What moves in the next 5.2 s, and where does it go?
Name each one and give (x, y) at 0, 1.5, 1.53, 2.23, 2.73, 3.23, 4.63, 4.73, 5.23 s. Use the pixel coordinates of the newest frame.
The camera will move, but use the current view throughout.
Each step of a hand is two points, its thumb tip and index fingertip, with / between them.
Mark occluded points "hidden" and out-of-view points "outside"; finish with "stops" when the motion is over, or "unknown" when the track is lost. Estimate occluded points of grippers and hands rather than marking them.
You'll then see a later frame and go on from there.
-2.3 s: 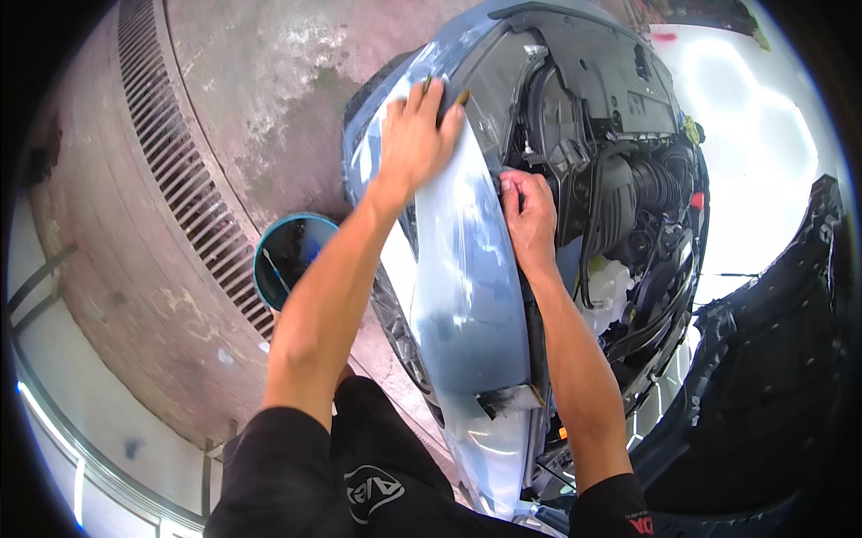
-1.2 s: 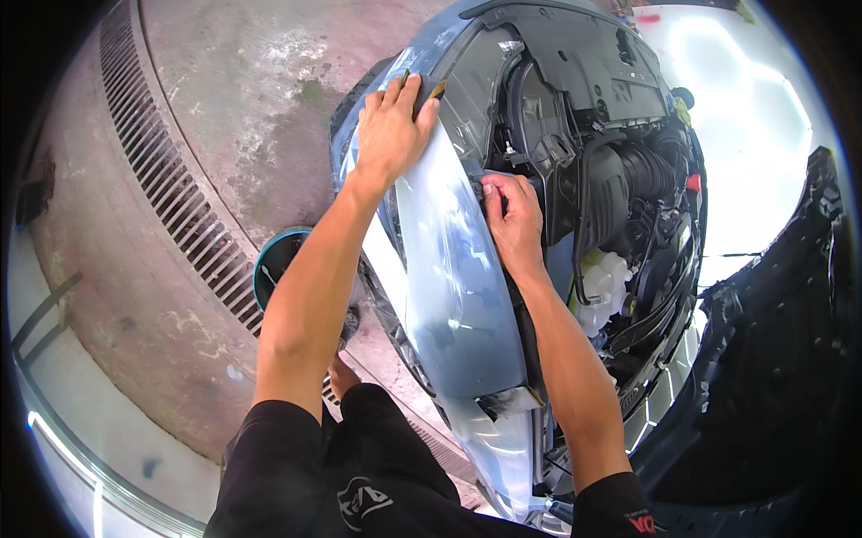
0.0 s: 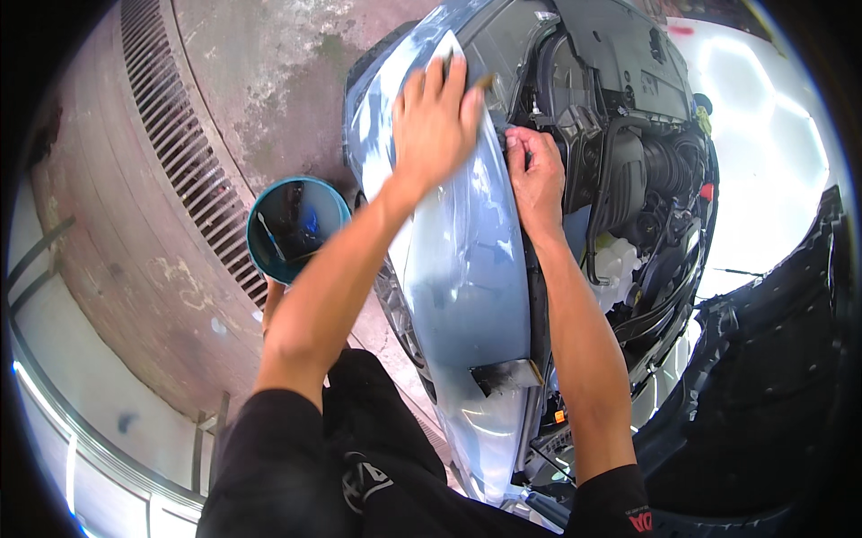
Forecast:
sanding block wrapped in dark gray sandpaper: (471, 81) (450, 206) (448, 186) (441, 136) (443, 114) (450, 146) (458, 29) (464, 36) (497, 138)
left hand: (477, 95)/(463, 59) (470, 223)/(420, 190) (468, 213)/(418, 181) (467, 161)/(418, 131) (461, 131)/(423, 98) (459, 157)/(430, 114) (468, 47)/(448, 16) (469, 49)/(449, 19) (491, 144)/(482, 98)

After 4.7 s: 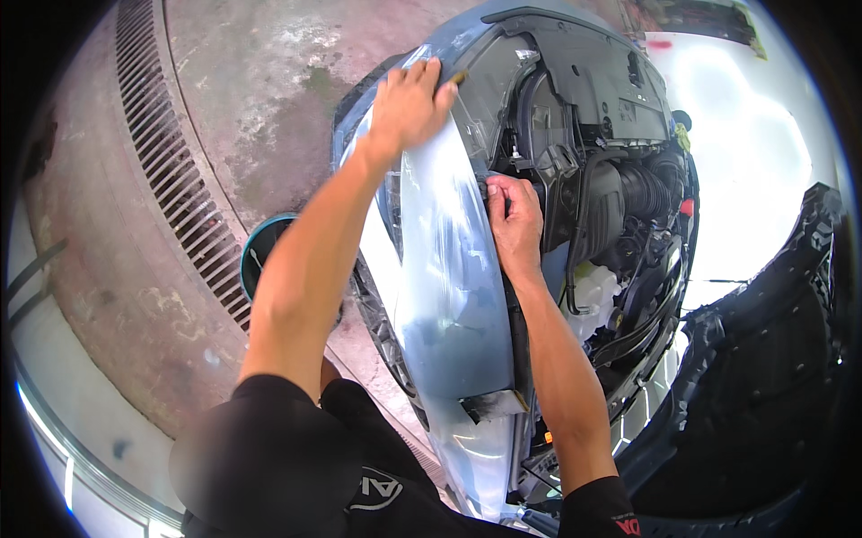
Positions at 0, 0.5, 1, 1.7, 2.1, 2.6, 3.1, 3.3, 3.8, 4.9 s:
sanding block wrapped in dark gray sandpaper: (446, 79) (478, 184) (480, 241) (437, 187) (431, 233) (430, 258) (433, 291) (431, 211) (445, 284) (468, 157)
left hand: (450, 93)/(431, 61) (473, 191)/(464, 146) (482, 236)/(467, 188) (447, 208)/(407, 175) (447, 243)/(403, 212) (445, 279)/(403, 245) (450, 295)/(420, 260) (451, 249)/(427, 215) (455, 296)/(438, 260) (467, 177)/(477, 142)

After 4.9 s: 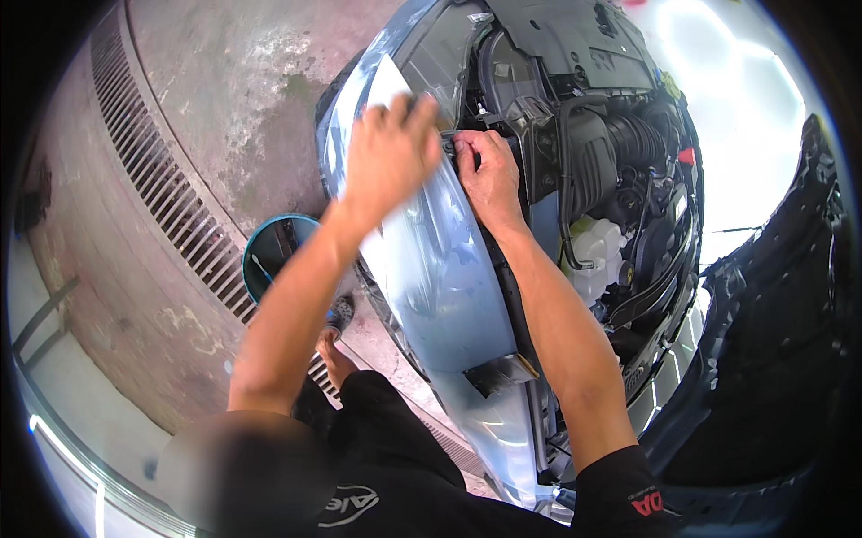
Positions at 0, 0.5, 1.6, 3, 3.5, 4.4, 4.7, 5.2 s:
sanding block wrapped in dark gray sandpaper: (428, 121) (390, 56) (401, 89) (338, 307) (308, 323) (298, 250) (290, 260) (291, 271)
left hand: (431, 140)/(434, 105) (403, 72)/(387, 46) (412, 107)/(386, 81) (351, 321)/(327, 292) (311, 334)/(294, 313) (280, 245)/(292, 248) (272, 247)/(285, 247) (276, 265)/(289, 268)
right hand: (462, 145)/(461, 138) (459, 146)/(457, 141) (462, 145)/(463, 141) (392, 141)/(418, 97) (377, 185)/(393, 130) (313, 239)/(304, 239) (310, 241)/(308, 249) (392, 212)/(405, 183)

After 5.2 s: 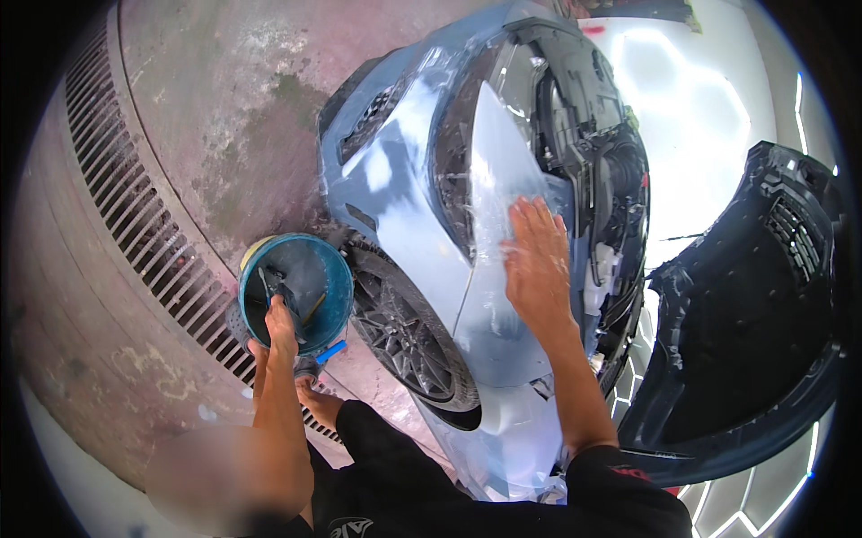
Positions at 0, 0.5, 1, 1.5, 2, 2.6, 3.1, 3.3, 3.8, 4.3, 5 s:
sanding block wrapped in dark gray sandpaper: (285, 299) (277, 295) (310, 321) (303, 335) (367, 336) (477, 323) (477, 308) (475, 303) (477, 306) (480, 287) (486, 259)
left hand: (269, 293)/(280, 295) (277, 301)/(289, 305) (307, 325)/(319, 327) (303, 342)/(306, 335) (380, 343)/(365, 325) (494, 335)/(461, 310) (492, 323)/(462, 291) (489, 321)/(459, 289) (493, 316)/(463, 284) (497, 305)/(465, 271) (503, 288)/(470, 251)
right hand: (495, 236)/(506, 208) (454, 143)/(474, 99) (484, 291)/(491, 246) (463, 222)/(470, 174) (475, 340)/(472, 305) (546, 287)/(544, 256) stops

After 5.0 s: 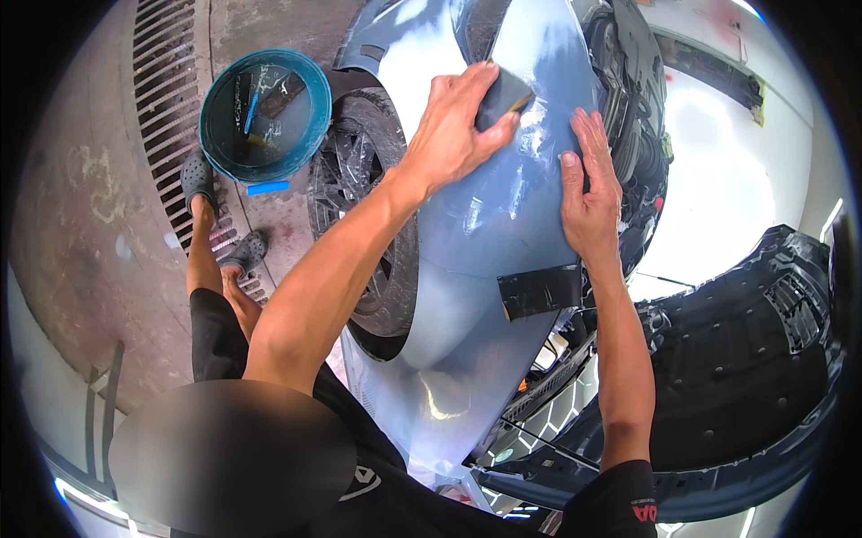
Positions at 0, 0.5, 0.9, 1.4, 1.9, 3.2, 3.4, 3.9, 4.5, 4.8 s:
sanding block wrapped in dark gray sandpaper: (502, 97) (450, 191) (456, 182) (453, 205) (496, 134) (519, 102) (486, 168) (469, 162) (466, 155) (479, 129)
left hand: (508, 142)/(488, 83) (464, 204)/(446, 149) (461, 209)/(445, 154) (458, 221)/(449, 162) (499, 169)/(483, 110) (530, 119)/(506, 70) (500, 188)/(472, 138) (478, 186)/(450, 140) (474, 187)/(450, 136) (485, 161)/(464, 109)

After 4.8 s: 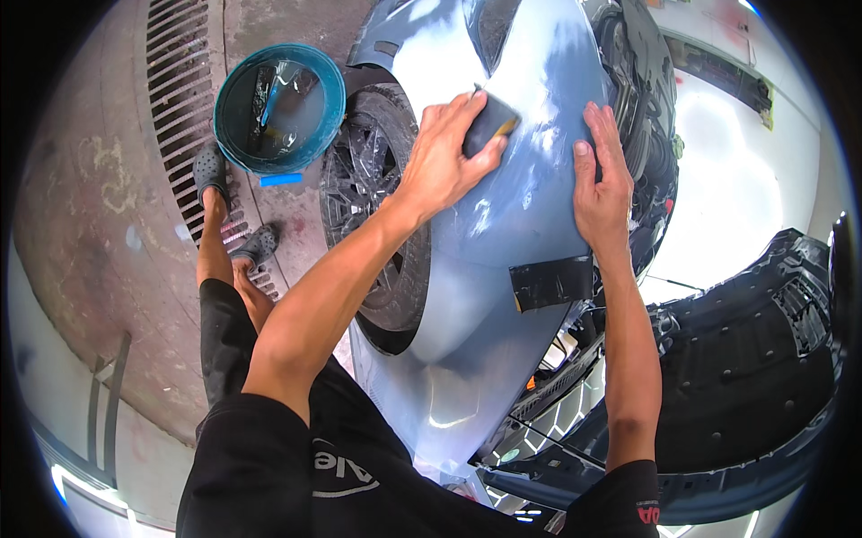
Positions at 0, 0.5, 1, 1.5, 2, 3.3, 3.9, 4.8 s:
sanding block wrapped in dark gray sandpaper: (490, 121) (476, 146) (500, 117) (503, 137) (538, 60) (472, 184) (465, 158) (483, 136)
left hand: (496, 152)/(475, 102) (492, 163)/(470, 110) (505, 152)/(485, 97) (515, 150)/(498, 99) (546, 99)/(531, 53) (475, 220)/(462, 168) (472, 181)/(461, 130) (488, 161)/(478, 112)

